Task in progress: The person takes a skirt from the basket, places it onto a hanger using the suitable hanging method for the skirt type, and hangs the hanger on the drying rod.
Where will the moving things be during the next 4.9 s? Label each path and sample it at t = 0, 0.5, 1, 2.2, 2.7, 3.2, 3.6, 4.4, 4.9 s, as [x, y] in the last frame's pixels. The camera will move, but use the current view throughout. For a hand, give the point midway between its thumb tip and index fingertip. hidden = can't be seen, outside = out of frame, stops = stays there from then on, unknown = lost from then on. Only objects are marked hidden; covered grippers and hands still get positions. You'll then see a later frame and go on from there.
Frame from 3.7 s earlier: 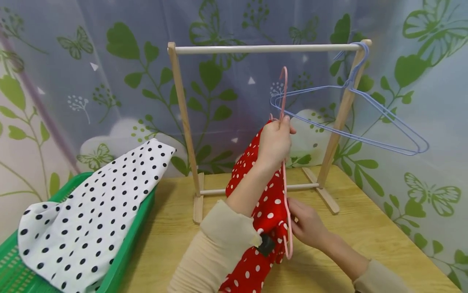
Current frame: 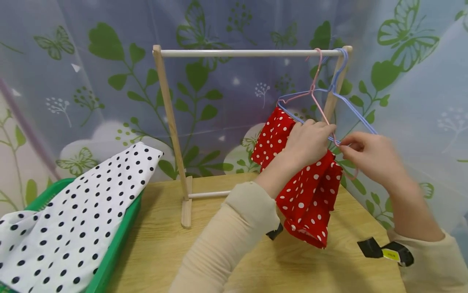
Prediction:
red polka-dot skirt: [306, 181] [302, 181] [301, 181] [300, 185] [286, 169] stops
blue wire hanger: [342, 112] [338, 116] [339, 115] hidden hidden [347, 112] [327, 119] [333, 113] [312, 117]
left hand: [324, 135] [322, 135] [322, 135] [322, 142] [265, 165] [191, 198] [130, 236] stops
right hand: [336, 145] [365, 136] [366, 136] unknown

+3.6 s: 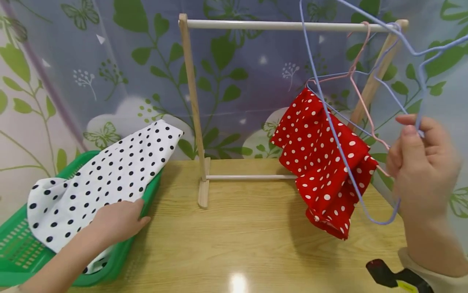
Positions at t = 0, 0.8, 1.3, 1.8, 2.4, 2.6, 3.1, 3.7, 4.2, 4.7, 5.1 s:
blue wire hanger: [377, 106] [378, 100] [351, 104] [345, 107] [339, 110] stops
white skirt with black dots: [102, 187] [102, 187] [102, 187] [102, 187] [102, 187] [102, 187] [98, 179] [94, 184] [95, 192] [91, 180] [84, 197]
left hand: [150, 214] [154, 214] [153, 215] [151, 211] [155, 191] [157, 181] [158, 171] [141, 165] [120, 156] [99, 144] [114, 151]
right hand: [389, 126] [391, 100] [356, 102] [354, 107] [313, 132] [280, 160] [251, 179] [234, 189] [164, 204] [144, 212] [154, 205]

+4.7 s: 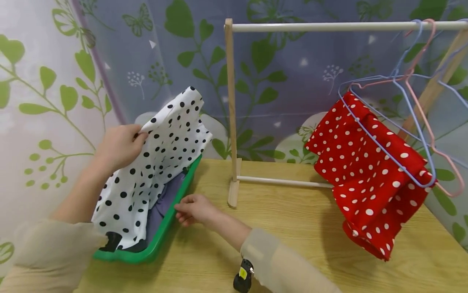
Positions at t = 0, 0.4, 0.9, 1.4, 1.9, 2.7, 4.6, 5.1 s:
white skirt with black dots: [150, 169] [148, 181] [156, 188] [169, 175] [172, 184] [158, 186] [257, 236] [256, 237]
left hand: [147, 138] [159, 146] [176, 172] [193, 204] [140, 226] [107, 178] [224, 262] [225, 282]
right hand: [179, 204] [188, 198] [236, 145] [233, 162] [229, 157] [265, 133] [314, 239] [314, 231]

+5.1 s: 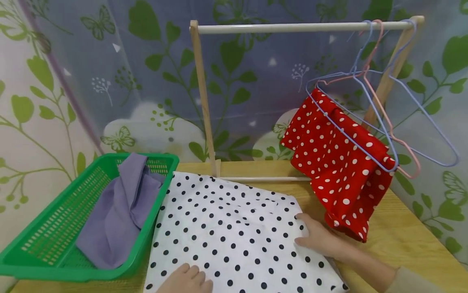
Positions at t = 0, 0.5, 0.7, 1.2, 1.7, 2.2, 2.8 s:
white skirt with black dots: [238, 236] [236, 233] [236, 233] [238, 234] [238, 234] [242, 233] [239, 220]
left hand: [209, 286] [205, 289] [201, 280] [202, 268] [210, 174] [203, 176] [185, 151]
right hand: [293, 223] [293, 217] [293, 215] [288, 225] [271, 171] [274, 194] [284, 168]

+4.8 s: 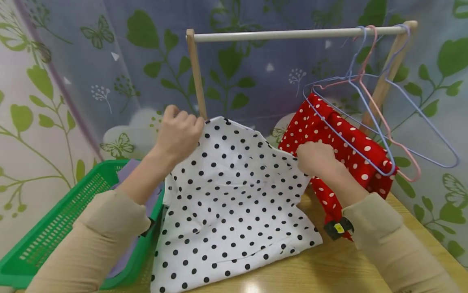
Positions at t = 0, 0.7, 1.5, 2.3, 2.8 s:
white skirt with black dots: [233, 203] [240, 220] [241, 218] [237, 211] [240, 229]
left hand: [199, 124] [205, 166] [226, 252] [207, 209] [214, 235]
right hand: [300, 162] [289, 167] [275, 225] [278, 208] [275, 231]

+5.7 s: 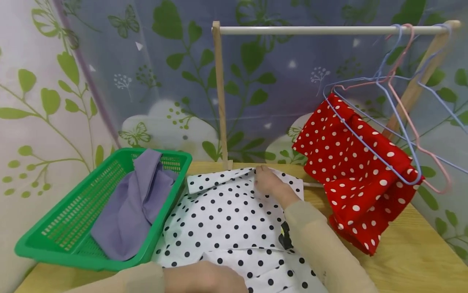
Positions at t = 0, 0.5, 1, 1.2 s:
white skirt with black dots: [230, 230] [246, 229] stops
right hand: [255, 169] [264, 164] [358, 120] [389, 109]

